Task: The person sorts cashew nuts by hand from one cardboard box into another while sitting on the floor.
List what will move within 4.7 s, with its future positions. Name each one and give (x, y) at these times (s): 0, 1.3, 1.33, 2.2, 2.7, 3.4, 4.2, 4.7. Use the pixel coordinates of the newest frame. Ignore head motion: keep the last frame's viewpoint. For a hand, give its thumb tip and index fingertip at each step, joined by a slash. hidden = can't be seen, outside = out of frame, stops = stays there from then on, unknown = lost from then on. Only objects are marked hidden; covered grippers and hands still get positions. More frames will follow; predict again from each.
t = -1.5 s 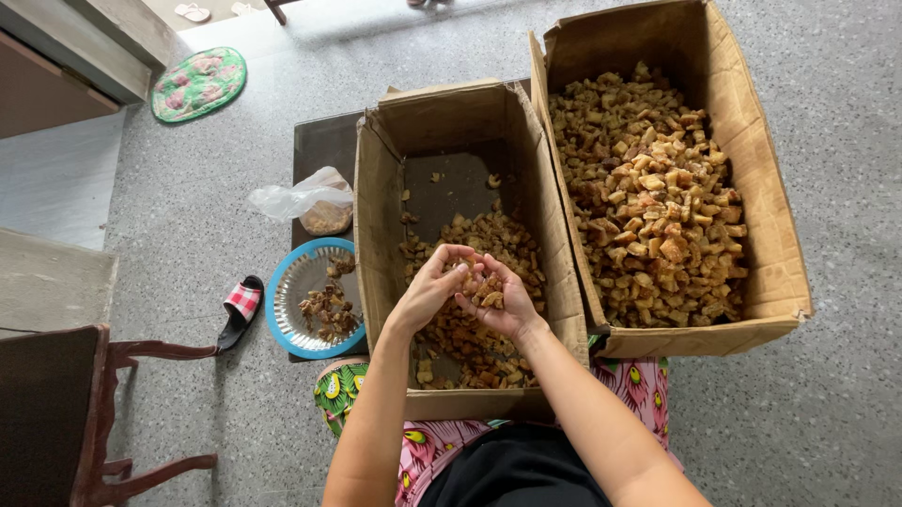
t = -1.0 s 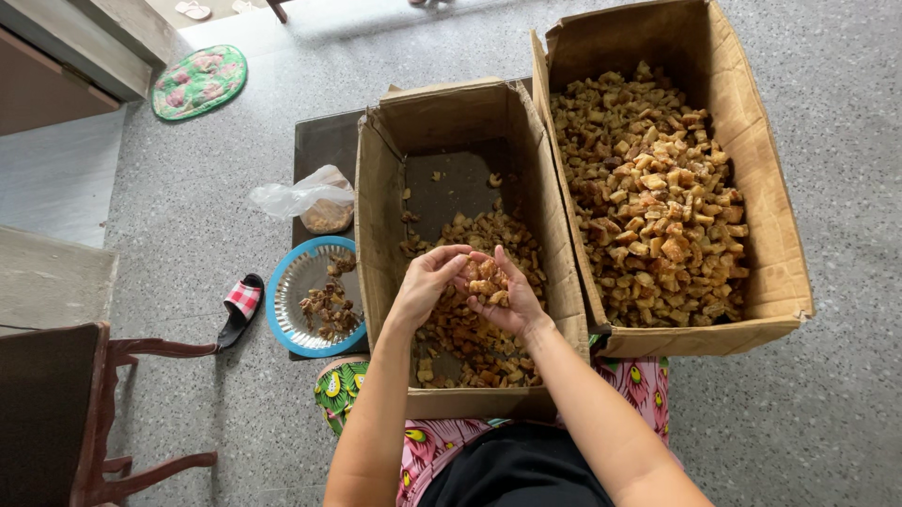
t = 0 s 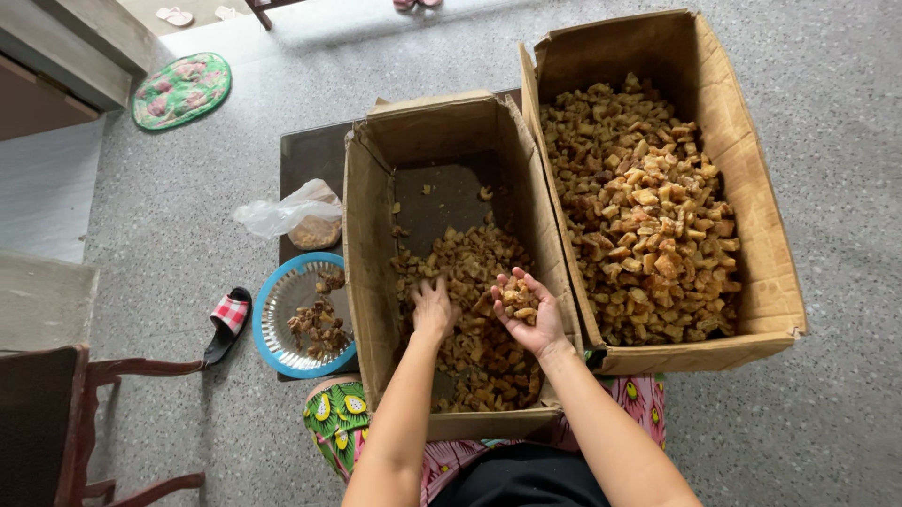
handful of golden-brown pieces: (517, 299) (482, 297) (481, 297) (667, 237) hidden hidden hidden hidden
handful of golden-brown pieces: hidden hidden hidden hidden hidden (458, 273) (478, 277) (525, 265)
left hand: (454, 310)/(441, 273) (457, 266)/(468, 251) (455, 265)/(465, 250) (442, 296)/(433, 271) (499, 297)/(487, 272) (470, 289)/(465, 237) (445, 291)/(456, 261) (461, 331)/(472, 298)
right hand: (527, 276)/(517, 271) (498, 267)/(470, 263) (499, 267)/(472, 263) (673, 202)/(670, 197) (539, 270)/(535, 258) (491, 253)/(457, 254) (500, 254)/(474, 245) (539, 238)/(520, 239)

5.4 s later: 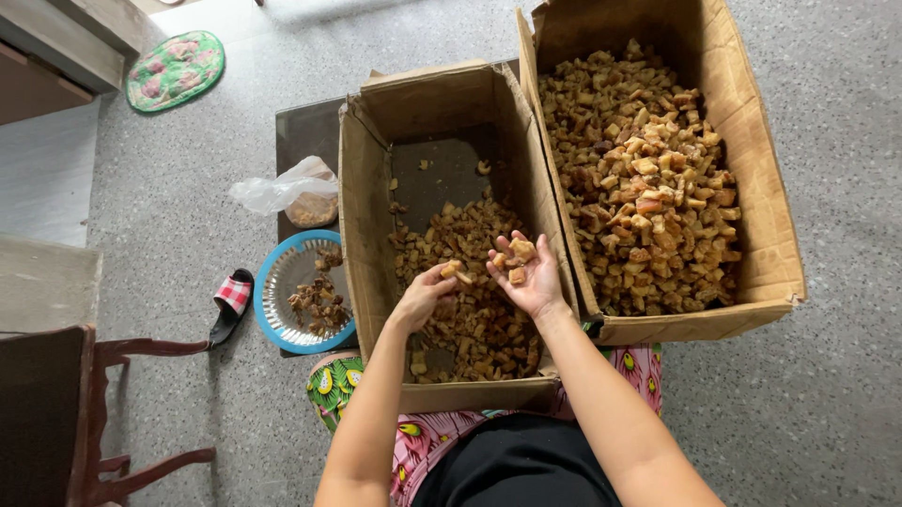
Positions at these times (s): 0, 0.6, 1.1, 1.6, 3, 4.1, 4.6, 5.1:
handful of golden-brown pieces: (516, 261) (471, 266) (475, 262) (646, 211) hidden hidden hidden hidden
left hand: (455, 277)/(460, 262) (459, 265)/(458, 255) (480, 287)/(475, 261) (454, 311)/(436, 290) (436, 257)/(449, 255) (415, 244)/(430, 244) (451, 261)/(450, 249) (422, 265)/(434, 248)
right hand: (544, 238)/(517, 238) (473, 272)/(467, 261) (493, 244)/(476, 238) (644, 183)/(642, 181) (479, 255)/(465, 252) (478, 258)/(467, 252) (462, 264)/(461, 243) (485, 256)/(463, 257)

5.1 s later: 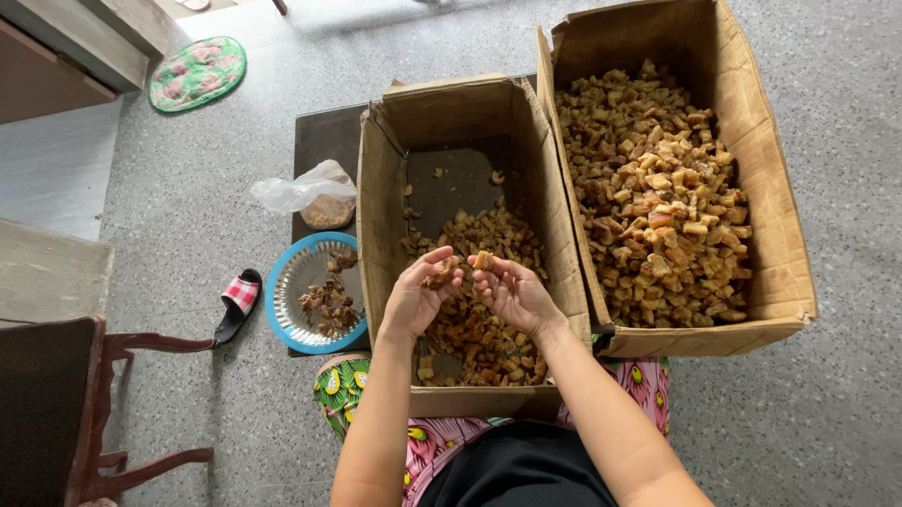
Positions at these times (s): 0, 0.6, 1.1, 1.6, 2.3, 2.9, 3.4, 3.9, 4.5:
handful of golden-brown pieces: (462, 268) (476, 266) (477, 268) (482, 283) (537, 268) (491, 285) hidden hidden hidden
handful of golden-brown pieces: hidden hidden hidden hidden hidden hidden hidden (434, 292) (481, 277)
left hand: (436, 266)/(447, 250) (478, 257)/(481, 250) (457, 254)/(475, 251) (465, 251)/(474, 232) (468, 291)/(479, 281) (464, 263)/(465, 246) (471, 333)/(426, 292) (440, 297)/(434, 283) (463, 258)/(472, 247)
right hand: (497, 259)/(476, 259) (485, 259)/(475, 255) (512, 251)/(499, 241) (506, 244)/(470, 243) (548, 238)/(535, 238) (505, 251)/(481, 257) (658, 197)/(687, 182) (520, 247)/(515, 241) (502, 253)/(476, 250)

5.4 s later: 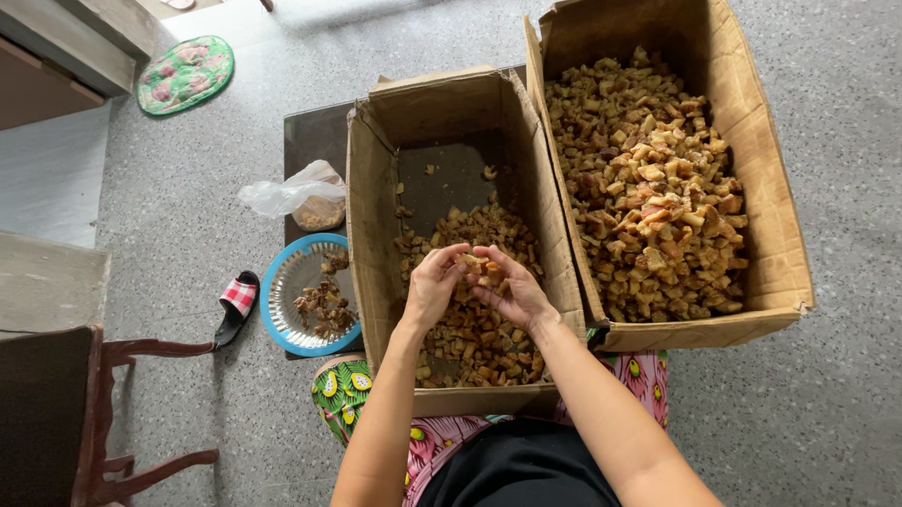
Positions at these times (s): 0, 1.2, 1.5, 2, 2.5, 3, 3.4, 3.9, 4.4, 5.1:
handful of golden-brown pieces: (483, 270) (558, 212) hidden hidden hidden hidden hidden hidden hidden hidden
handful of golden-brown pieces: hidden hidden hidden (450, 283) (478, 272) (531, 266) (534, 273) (495, 269) (494, 267) (503, 267)
left hand: (464, 265)/(466, 245) (476, 267)/(470, 239) (514, 320)/(517, 263) (450, 267)/(454, 261) (434, 245)/(437, 231) (510, 319)/(528, 292) (491, 325)/(498, 292) (468, 272)/(475, 258) (465, 337)/(477, 303) (417, 267)/(433, 257)
right hand: (497, 249)/(478, 252) (571, 180)/(557, 192) (665, 192)/(687, 176) (518, 240)/(510, 234) (502, 243)/(474, 245) (544, 243)/(526, 244) (546, 246)/(532, 248) (528, 240)/(498, 242) (526, 243)/(494, 242) (512, 252)/(501, 241)

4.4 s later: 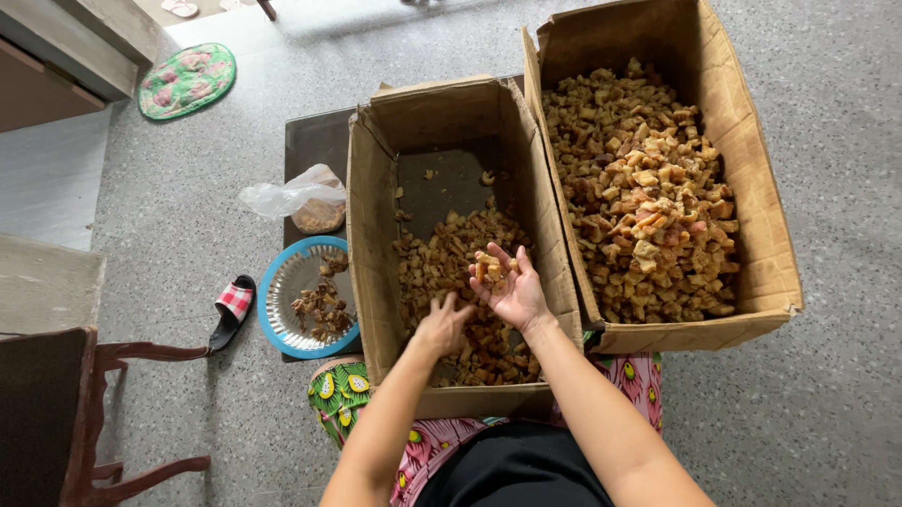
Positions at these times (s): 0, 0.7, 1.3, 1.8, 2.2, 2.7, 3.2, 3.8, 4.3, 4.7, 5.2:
handful of golden-brown pieces: (490, 270) (499, 271) (475, 287) (475, 278) (471, 280) (472, 283) (476, 287) (481, 282) (478, 284) (526, 275) (531, 284)
left hand: (462, 340)/(473, 306) (415, 270)/(431, 260) (462, 270)/(459, 247) (444, 265)/(458, 240) (453, 258)/(458, 237) (440, 253)/(440, 250) (457, 272)/(453, 269) (448, 285)/(442, 266) (464, 271)/(470, 260) (436, 292)/(431, 275) (420, 295)/(432, 277)
right hand: (523, 248)/(491, 245) (509, 256)/(497, 245) (498, 256)/(462, 256) (493, 255)/(472, 246) (492, 259)/(466, 251) (492, 258)/(467, 250) (490, 262)/(463, 255) (501, 260)/(479, 251) (492, 259)/(468, 256) (542, 247)/(531, 251) (546, 261)/(536, 262)

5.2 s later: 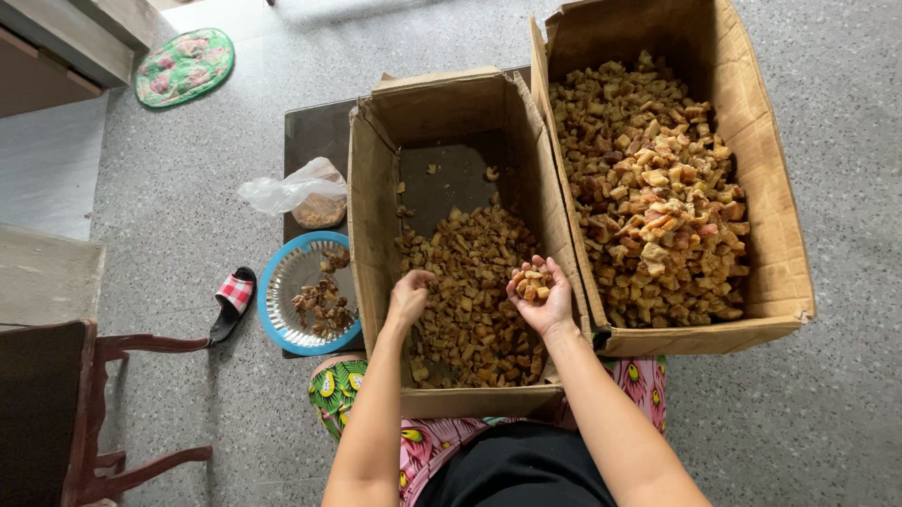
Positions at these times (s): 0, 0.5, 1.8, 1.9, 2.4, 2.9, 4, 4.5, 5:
handful of golden-brown pieces: (533, 283) (527, 270) (479, 286) (475, 287) (475, 290) (662, 237) hidden hidden hidden
left hand: (420, 293)/(431, 274) (485, 301)/(489, 292) (468, 269)/(479, 264) (469, 264)/(477, 266) (465, 256)/(472, 241) (493, 310)/(512, 300) (449, 301)/(464, 284) (449, 333)/(455, 307) (458, 331)/(453, 309)
right hand: (549, 260)/(538, 260) (545, 243)/(531, 241) (500, 256)/(470, 253) (494, 257)/(467, 257) (493, 257)/(470, 257) (698, 205)/(677, 208) (519, 283)/(518, 270) (487, 334)/(485, 295) (495, 333)/(479, 306)

